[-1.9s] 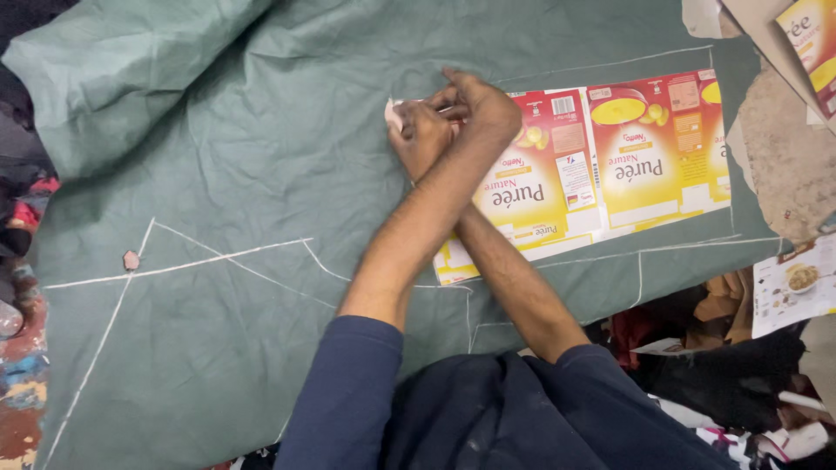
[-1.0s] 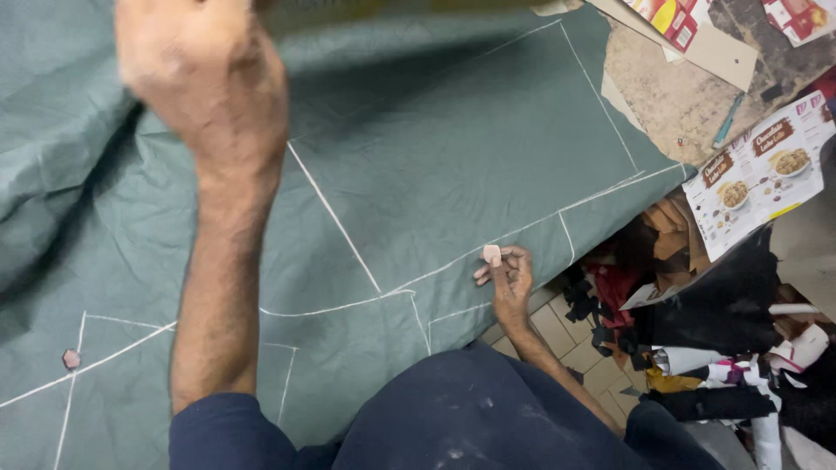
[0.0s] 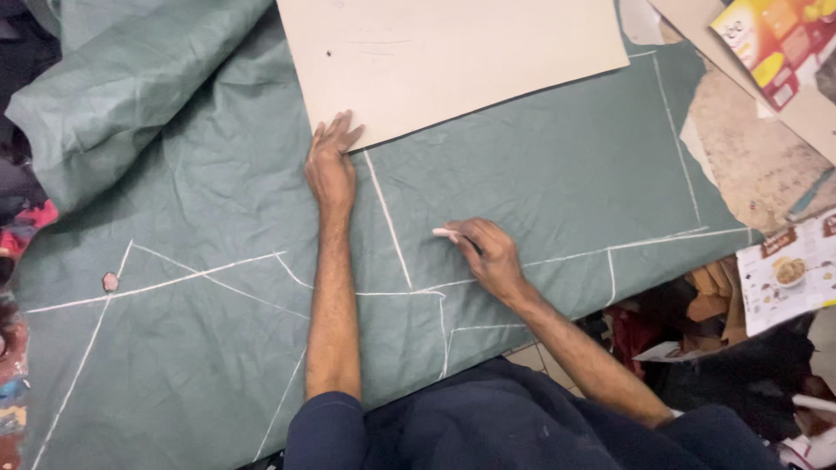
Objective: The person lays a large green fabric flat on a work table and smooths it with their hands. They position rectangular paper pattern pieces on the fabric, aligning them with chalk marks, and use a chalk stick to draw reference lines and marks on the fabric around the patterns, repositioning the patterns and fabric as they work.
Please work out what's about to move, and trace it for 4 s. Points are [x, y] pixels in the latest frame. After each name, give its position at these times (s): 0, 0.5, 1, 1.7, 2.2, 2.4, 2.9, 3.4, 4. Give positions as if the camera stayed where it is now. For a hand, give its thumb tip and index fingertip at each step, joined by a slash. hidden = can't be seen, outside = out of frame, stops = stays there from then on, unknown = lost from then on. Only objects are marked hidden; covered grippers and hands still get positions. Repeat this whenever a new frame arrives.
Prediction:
large cardboard pattern with printed back: [451, 46] [450, 64] [459, 52] [469, 29] [470, 31] [469, 31] [470, 48] [471, 50] [588, 34]
pale pink tailor's chalk: [444, 234] [393, 195] [437, 185] [563, 189] [557, 187] [557, 188] [555, 202] [561, 189] [665, 258]
left hand: [341, 149]/[360, 124] [337, 147]/[356, 129] [340, 140]/[361, 125] [343, 151]/[365, 130] [346, 151]/[367, 131] [346, 148]/[366, 131] [344, 153]/[367, 131] [343, 155]/[368, 136] [375, 133]/[391, 109]
right hand: [455, 240]/[450, 229] [412, 203]/[393, 195] [468, 199]/[448, 187] [561, 192]/[563, 178] [556, 190]/[558, 176] [556, 190]/[557, 177] [547, 201]/[550, 186] [555, 190]/[559, 175] [656, 258]/[660, 248]

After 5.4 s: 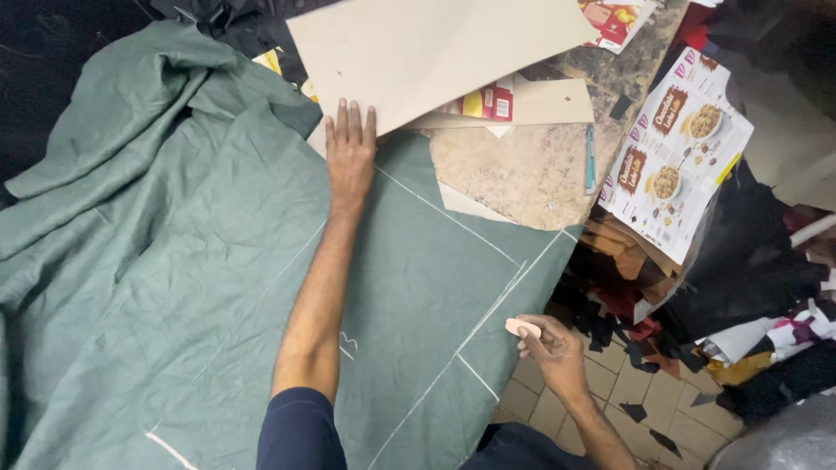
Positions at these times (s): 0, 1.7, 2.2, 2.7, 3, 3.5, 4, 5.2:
large green fabric: [222, 274] [174, 441] [180, 393] [163, 455] [193, 467] [214, 428] [190, 417] [265, 412]
large cardboard pattern with printed back: [431, 46] [440, 77] stops
pale pink tailor's chalk: [522, 328] [510, 201] stops
left hand: [363, 131]/[367, 98] outside unknown
right hand: [523, 330]/[518, 319] [497, 223]/[508, 211] [490, 230]/[503, 210] [470, 226]/[476, 214] [477, 228]/[487, 211] [482, 242]/[498, 212] [484, 259]/[493, 217] [601, 193]/[602, 186]

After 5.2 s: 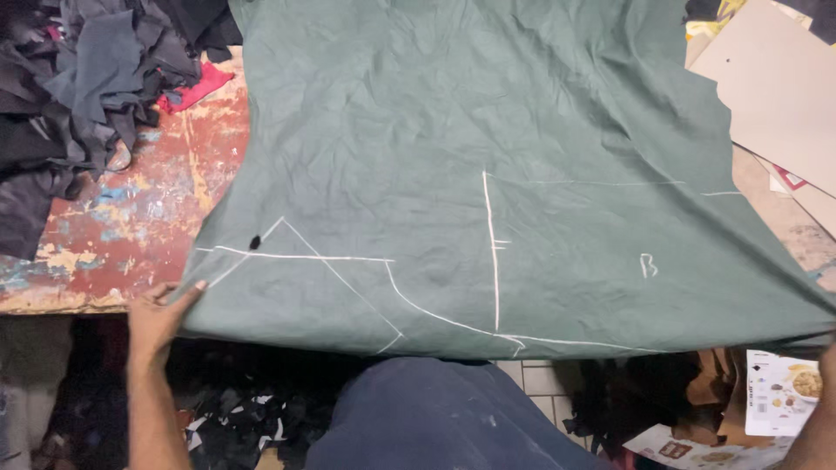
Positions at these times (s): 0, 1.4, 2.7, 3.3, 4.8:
large green fabric: [477, 163] [443, 151] [407, 172] [434, 179] [438, 161]
left hand: [203, 282]/[194, 283] [237, 200]/[224, 203] [162, 256]/[145, 262] [158, 273]/[100, 269] [707, 415]/[797, 433]
right hand: [813, 308]/[814, 309] [721, 239]/[740, 237] [675, 327]/[682, 323] [659, 310]/[670, 305] [509, 286]/[509, 260]

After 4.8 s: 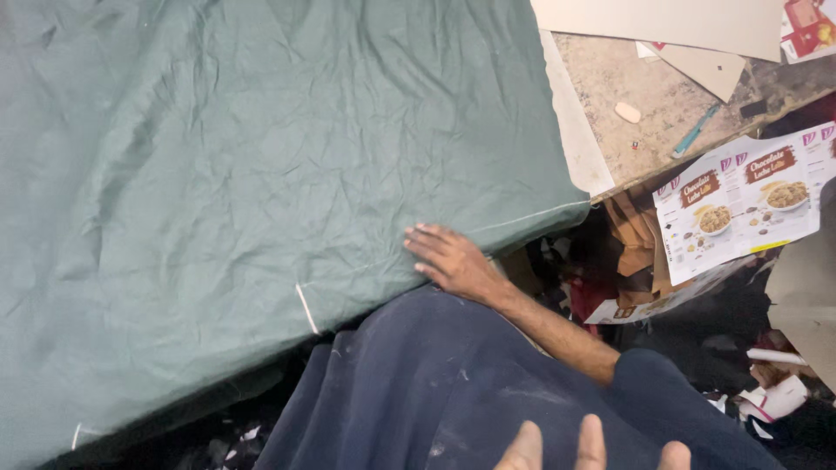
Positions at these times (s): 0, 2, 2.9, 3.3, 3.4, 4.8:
large green fabric: [274, 163] [288, 26] [253, 84] [264, 61] [257, 45] [281, 59]
left hand: [613, 457]/[709, 462] outside [224, 8]/outside outside outside outside
right hand: [415, 270]/[405, 242] outside outside outside outside [301, 273]/[247, 235]

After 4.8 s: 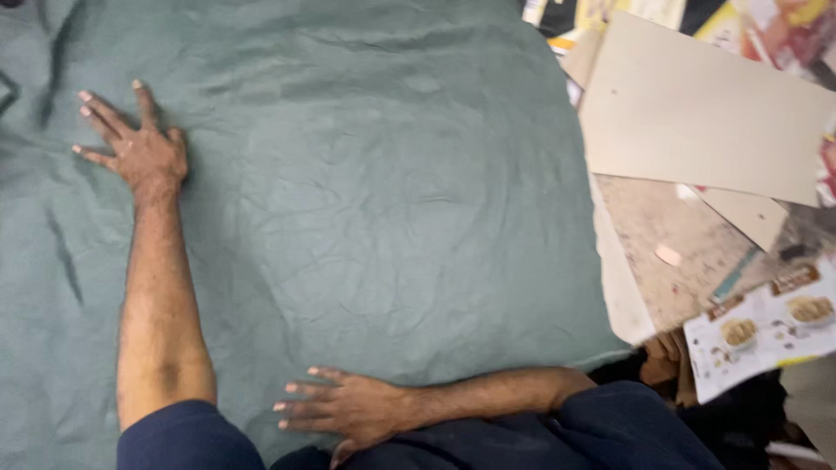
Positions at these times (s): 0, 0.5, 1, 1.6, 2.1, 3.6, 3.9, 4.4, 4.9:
large green fabric: [327, 202] [350, 386] stops
large cardboard pattern with printed back: [703, 111] [703, 111] [703, 111] [703, 111] [685, 100] [569, 130] [575, 148] [568, 182] [541, 153]
left hand: [181, 128]/[134, 80] [153, 342]/[96, 336] [96, 331]/[35, 343] [619, 376]/[624, 319] [597, 416]/[593, 391] [590, 419]/[578, 396] [592, 420]/[578, 395] [535, 411]/[501, 392] [592, 411]/[586, 392]
right hand: [336, 454]/[281, 414] [563, 300]/[576, 257] [563, 296]/[575, 256] [646, 225]/[644, 194] [655, 139]/[623, 145] [587, 209]/[579, 197] [584, 231]/[576, 220] [593, 262]/[581, 249] [579, 211]/[567, 198]

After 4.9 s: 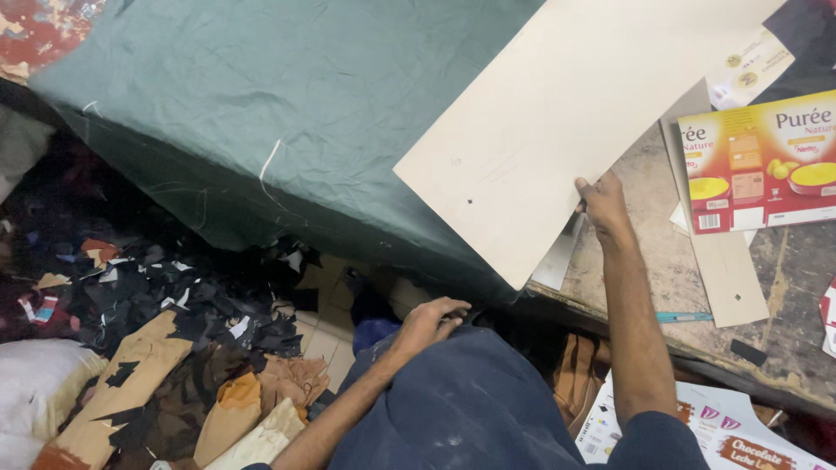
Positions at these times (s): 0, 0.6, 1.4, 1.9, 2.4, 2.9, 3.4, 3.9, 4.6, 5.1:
large cardboard pattern with printed back: [581, 111] [510, 118] [501, 133] [501, 133] [504, 128] [506, 130] [501, 136] [494, 149] stops
pale pink tailor's chalk: [623, 251] [623, 251] [623, 251] [623, 251] [623, 251] [623, 251] [623, 251] [616, 250] [529, 258] [525, 260]
left hand: [459, 320]/[467, 303] [402, 263]/[400, 232] [424, 216]/[404, 180] [423, 215]/[403, 181] [420, 211]/[400, 177] [420, 211]/[402, 176] [473, 247]/[456, 185] [484, 257]/[458, 187] [470, 236]/[465, 203] [398, 190]/[402, 160]
right hand: [577, 178]/[577, 165] [540, 171]/[537, 164] [541, 166]/[563, 149] [529, 180]/[574, 145] [526, 180]/[572, 141] [530, 184]/[562, 150] [533, 192]/[562, 160] [609, 261]/[617, 242] [523, 259]/[523, 255] [519, 261]/[526, 253]

